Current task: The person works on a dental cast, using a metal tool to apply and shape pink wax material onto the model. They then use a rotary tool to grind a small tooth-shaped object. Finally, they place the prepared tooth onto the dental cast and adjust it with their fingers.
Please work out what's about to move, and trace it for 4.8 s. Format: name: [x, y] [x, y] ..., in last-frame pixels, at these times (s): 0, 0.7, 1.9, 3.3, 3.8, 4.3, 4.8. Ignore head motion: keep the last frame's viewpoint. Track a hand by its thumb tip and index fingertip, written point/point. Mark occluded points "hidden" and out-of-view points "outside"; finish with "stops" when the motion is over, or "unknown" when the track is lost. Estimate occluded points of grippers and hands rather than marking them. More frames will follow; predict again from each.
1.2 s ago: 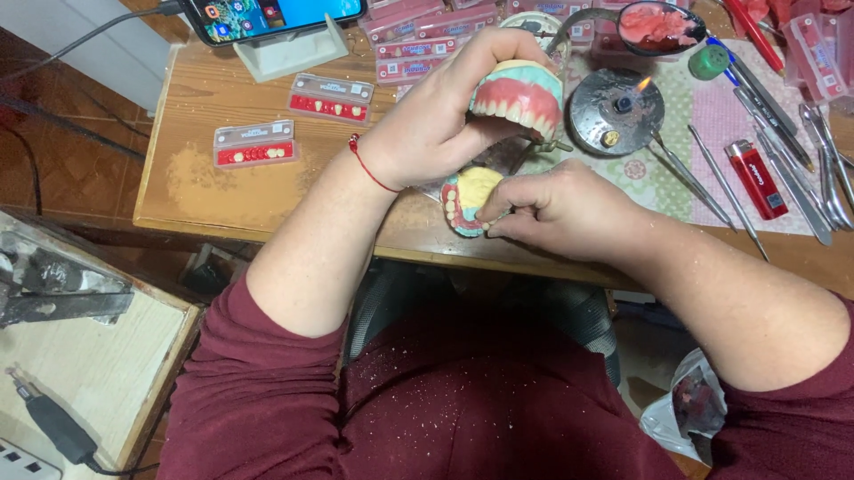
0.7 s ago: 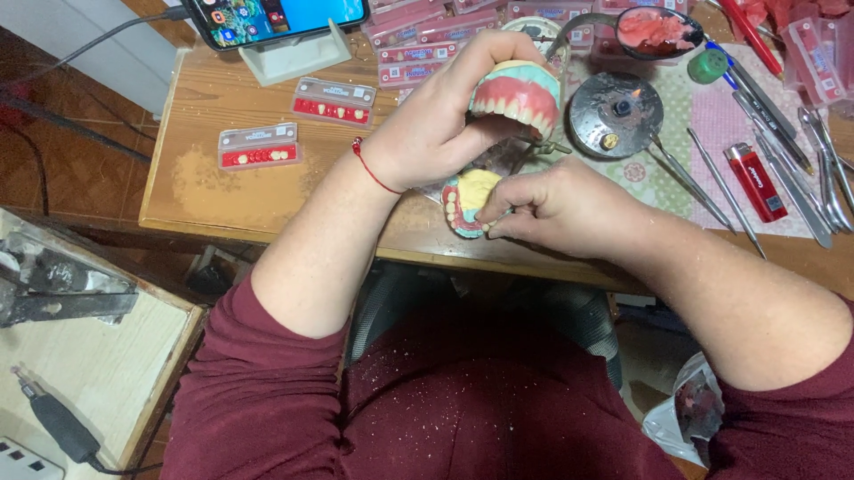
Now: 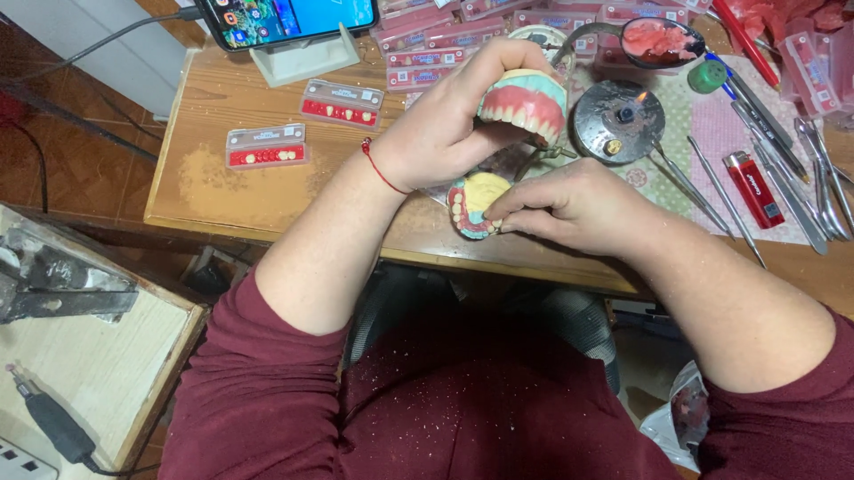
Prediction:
upper dental cast with pink wax and teeth: [523, 105] [526, 103] [480, 66] [549, 175] [543, 175] [520, 145] [472, 85]
yellow lower dental cast with pink wax: [478, 205] [478, 205] [494, 204] [532, 227] [527, 224] [513, 216] [504, 211]
left hand: [529, 134]/[534, 74] [521, 129]/[536, 69] [501, 111]/[499, 47] [511, 287]/[573, 132] [531, 238]/[569, 126] [492, 241]/[532, 85] [496, 114]/[480, 45]
right hand: [508, 228]/[495, 216] [504, 232]/[493, 223] [501, 243]/[525, 172] [523, 260]/[563, 201] [517, 265]/[551, 195] [513, 260]/[531, 188] [519, 246]/[529, 179]

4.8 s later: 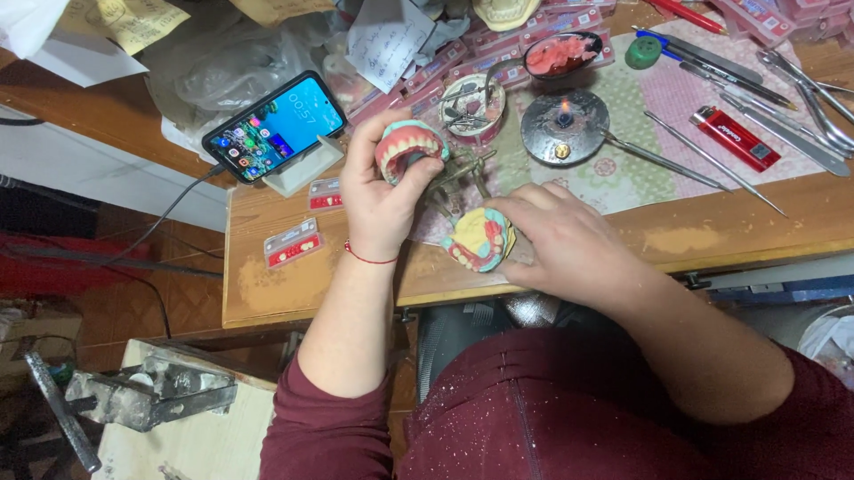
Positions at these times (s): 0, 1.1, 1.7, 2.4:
upper dental cast with pink wax and teeth: [411, 149] [429, 146] stops
left hand: [440, 163]/[406, 118] [459, 156]/[414, 109] [457, 157]/[420, 110] [462, 163]/[419, 106]
right hand: [504, 266]/[489, 206] [471, 139]/[464, 127] [467, 157]/[464, 130] [494, 140]/[493, 129]

